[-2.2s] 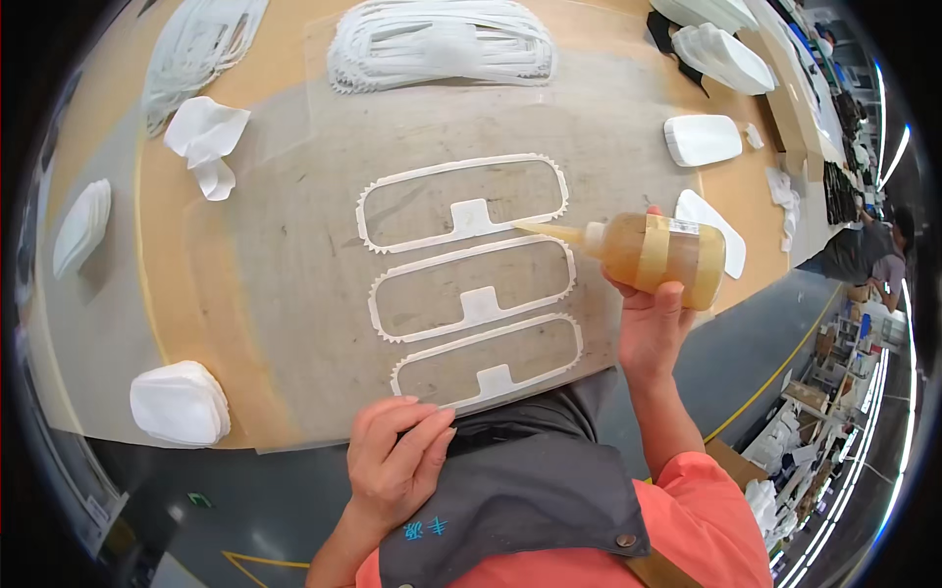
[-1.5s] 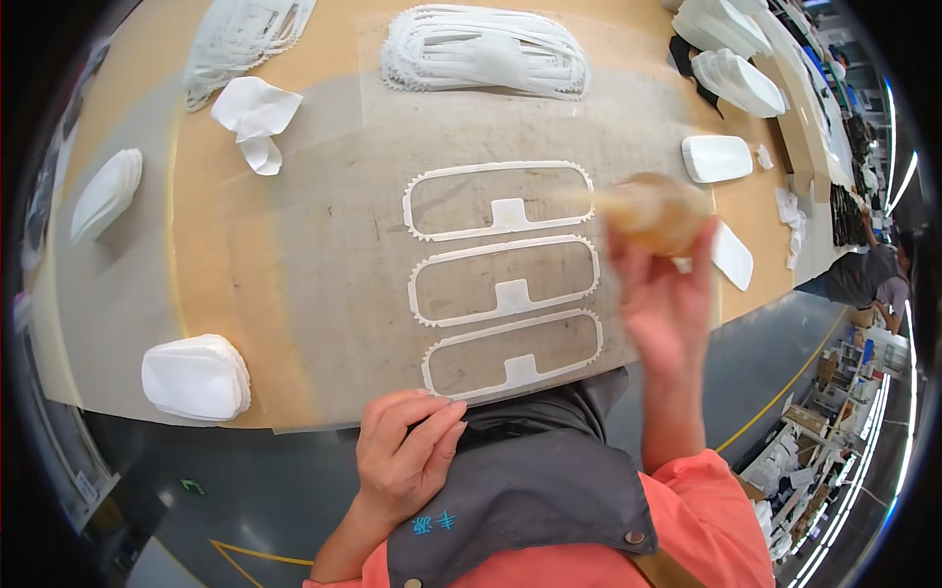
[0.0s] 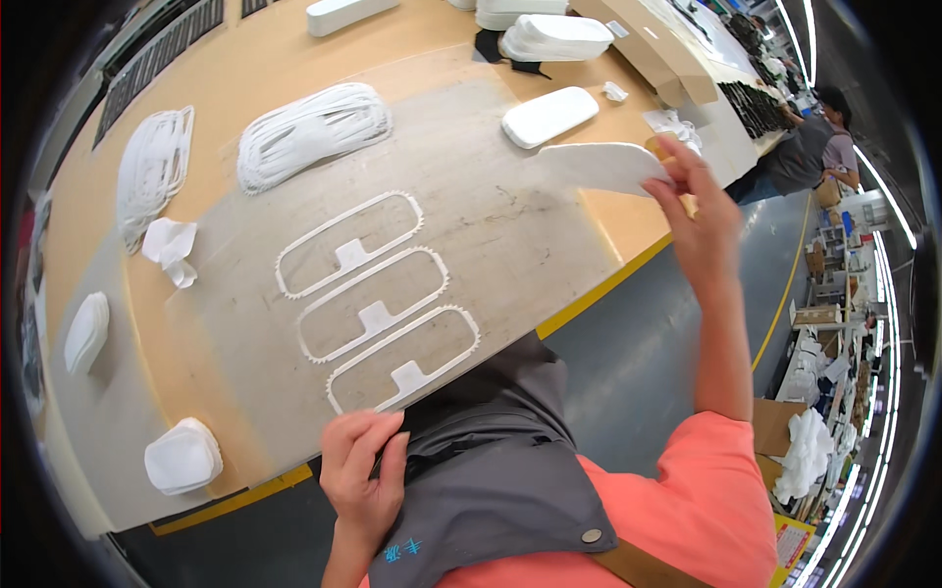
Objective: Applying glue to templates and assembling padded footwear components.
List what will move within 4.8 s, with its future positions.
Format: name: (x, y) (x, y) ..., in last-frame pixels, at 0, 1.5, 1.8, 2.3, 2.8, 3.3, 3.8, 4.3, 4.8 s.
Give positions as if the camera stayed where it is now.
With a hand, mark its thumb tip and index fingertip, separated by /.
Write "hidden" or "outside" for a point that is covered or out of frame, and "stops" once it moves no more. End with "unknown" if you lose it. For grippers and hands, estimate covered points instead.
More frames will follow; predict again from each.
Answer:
thin bunch of white oblong fabric pieces: (603, 168) (399, 369) (401, 367) stops
left hand: (396, 439)/(395, 423) (342, 404)/(338, 413) (346, 402)/(338, 409) (348, 400)/(342, 410) (350, 403)/(341, 412) (353, 413)/(343, 424) (359, 419)/(347, 427) (354, 421)/(342, 430) (351, 419)/(338, 429)
right hand: (650, 185)/(659, 139) (484, 321)/(498, 319) (484, 323)/(499, 322) (483, 321)/(498, 322) (484, 323)/(500, 323) (488, 334)/(504, 331) (493, 338)/(508, 334) (490, 342)/(504, 339) (483, 339)/(501, 338)

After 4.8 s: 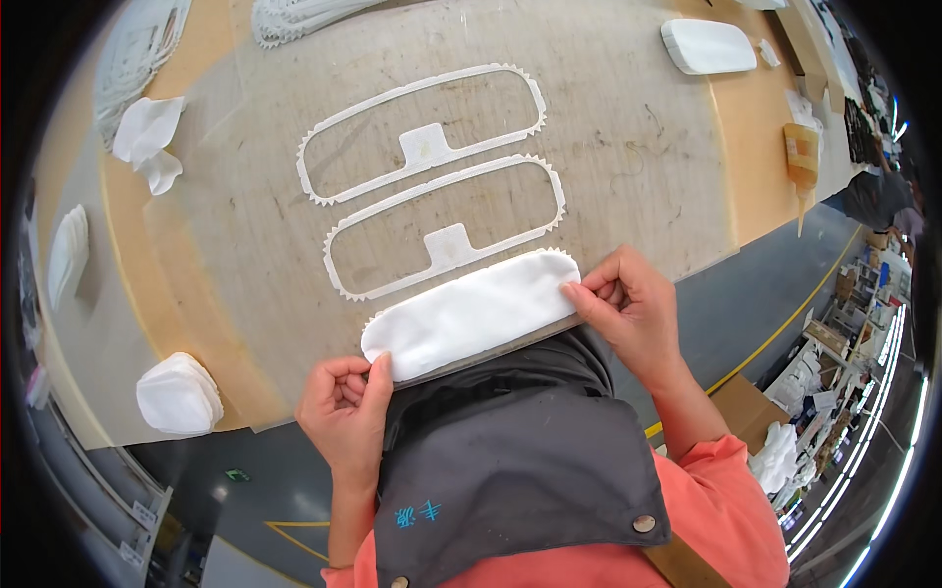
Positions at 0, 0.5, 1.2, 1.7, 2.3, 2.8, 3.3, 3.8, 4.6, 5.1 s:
thin bunch of white oblong fabric pieces: (469, 315) (469, 310) (472, 295) (458, 319) (466, 307) (462, 318) (653, 211) (651, 300) (466, 280) (438, 228)
left hand: (382, 358)/(365, 370) (360, 356)/(325, 343) (442, 380)/(385, 310) (445, 413)/(390, 348) (412, 407)/(369, 366) (425, 367)/(415, 339) (439, 376)/(416, 339) (514, 376)/(508, 295) (388, 330)/(384, 287) (347, 257)/(339, 265)
right hand: (571, 288)/(592, 293) (586, 270)/(619, 257) (524, 340)/(566, 231) (495, 343)/(482, 312) (456, 324)/(452, 318) (468, 340)/(449, 309) (702, 218)/(694, 187) (638, 311)/(649, 285) (594, 242)/(583, 234) (573, 185)/(566, 187)

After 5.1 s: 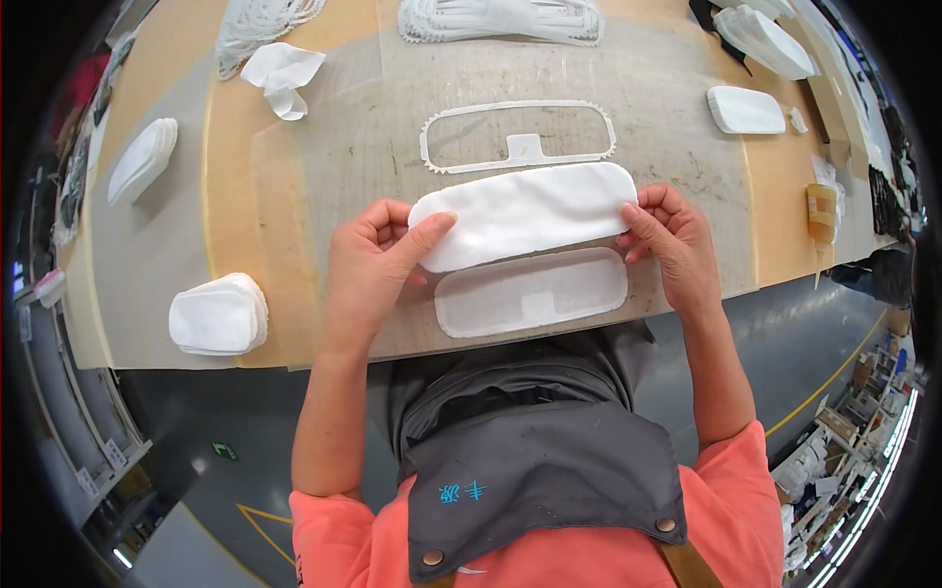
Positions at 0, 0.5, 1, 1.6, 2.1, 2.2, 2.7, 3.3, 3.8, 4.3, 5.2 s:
left hand: (446, 216)/(432, 226) (437, 217)/(423, 231) (434, 219)/(422, 233) (438, 219)/(420, 231) (434, 220)/(418, 233) (435, 220)/(418, 233) (434, 230)/(416, 240) (436, 250)/(417, 256) (433, 248)/(416, 255) (428, 249)/(415, 254) (510, 279)/(498, 198)
right hand: (630, 203)/(623, 207) (628, 208)/(631, 216) (625, 206)/(629, 216) (620, 205)/(627, 215) (617, 208)/(624, 216) (618, 206)/(625, 216) (616, 218)/(627, 226) (619, 237)/(633, 241) (619, 238)/(634, 240) (618, 235)/(631, 239) (532, 293)/(561, 188)

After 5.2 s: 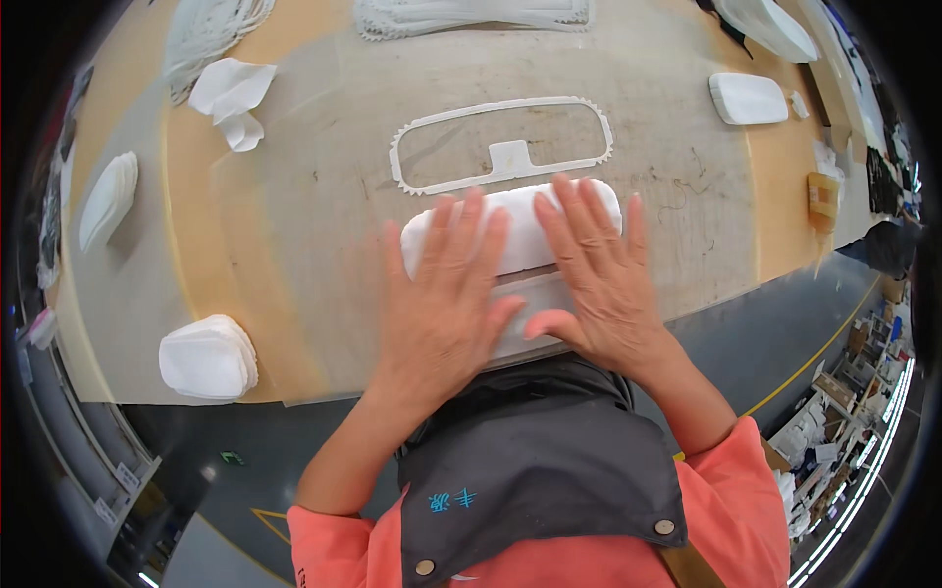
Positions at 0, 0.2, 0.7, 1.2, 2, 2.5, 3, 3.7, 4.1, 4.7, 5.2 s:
thin bunch of white oblong fabric pieces: (512, 228) (513, 228) (513, 226) (591, 144) (564, 263) (521, 301) (505, 155) stops
left hand: (501, 299)/(484, 216) (473, 302)/(423, 216) (407, 345)/(332, 279) (467, 329)/(432, 271) (534, 276)/(535, 251) (469, 309)/(487, 286) (418, 170)/(404, 183) (404, 167)/(389, 185) (401, 169)/(388, 187) stops
right hand: (526, 317)/(554, 200) (564, 298)/(604, 186) (509, 254)/(502, 248) (623, 165)/(612, 146) (556, 297)/(555, 283) (610, 289)/(604, 251) (612, 137)/(613, 150) (608, 135)/(620, 148) (605, 136)/(619, 149) (608, 137)/(623, 151) (609, 143)/(626, 156)

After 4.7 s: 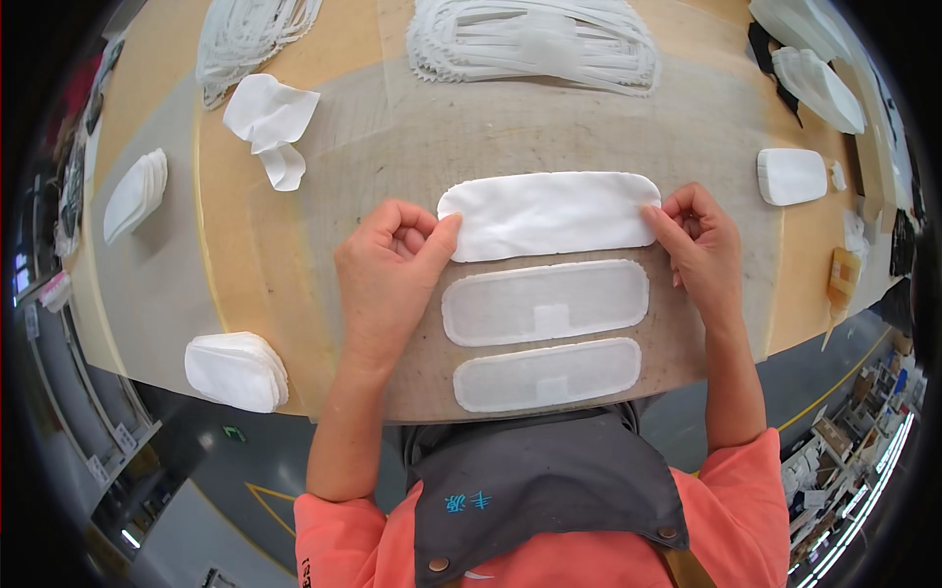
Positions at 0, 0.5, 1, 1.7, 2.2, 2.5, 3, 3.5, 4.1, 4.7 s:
thin bunch of white oblong fabric pieces: (549, 215) (549, 219) (550, 226) (547, 227) (546, 221) (549, 218) (551, 209) (536, 216) (541, 206) (864, 269)
left hand: (451, 222)/(433, 237) (449, 227)/(431, 241) (451, 237)/(433, 251) (447, 237)/(430, 246) (439, 229)/(424, 239) (418, 222)/(392, 209) (506, 274)/(462, 187) (499, 291)/(471, 206) (447, 303)/(420, 253) (478, 302)/(460, 247)
right hand: (650, 209)/(663, 224) (650, 215)/(664, 228) (648, 226)/(665, 237) (647, 228)/(662, 238) (645, 220)/(659, 233) (676, 207)/(706, 193) (592, 274)/(633, 175) (570, 285)/(583, 191) (528, 218)/(529, 214) (873, 277)/(875, 253)

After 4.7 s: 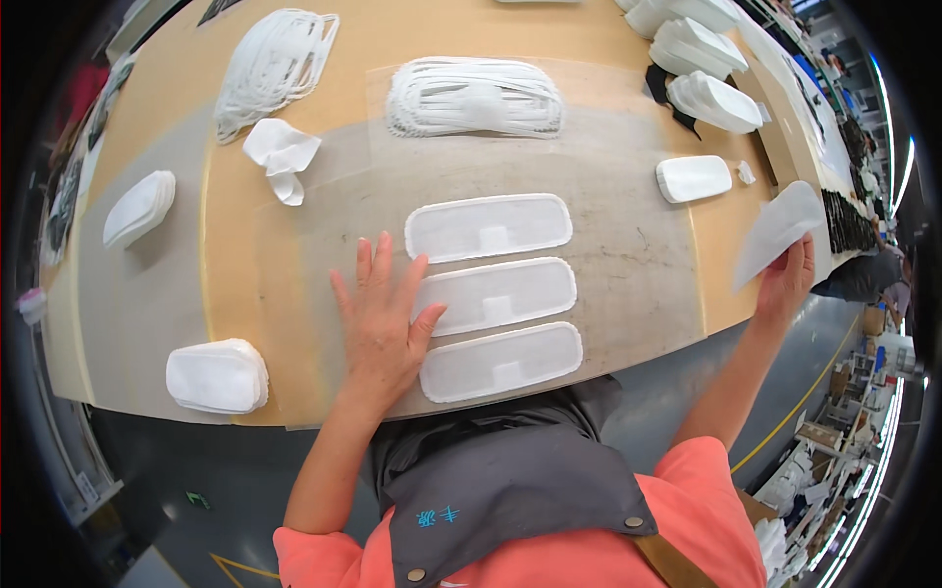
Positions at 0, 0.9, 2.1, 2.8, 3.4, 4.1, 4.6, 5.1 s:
thin bunch of white oblong fabric pieces: (779, 231) (712, 257) stops
white notched oblong frame with tab: (502, 362) (502, 362) (502, 362) (499, 361) (507, 356) (460, 426) (513, 358) (517, 358)
left hand: (437, 305)/(421, 260) (508, 285)/(493, 219) (514, 426)/(508, 368) (556, 383)/(553, 342) (528, 408)/(506, 333) (364, 421)/(368, 367) (487, 402)/(472, 363) (490, 385)/(479, 359)
right hand: (789, 233)/(786, 214) (524, 307)/(548, 213) (584, 376)/(579, 369) (584, 360)/(588, 359) (584, 339)/(569, 335) (531, 396)/(538, 391) (608, 348)/(593, 345) (581, 315)/(574, 310)

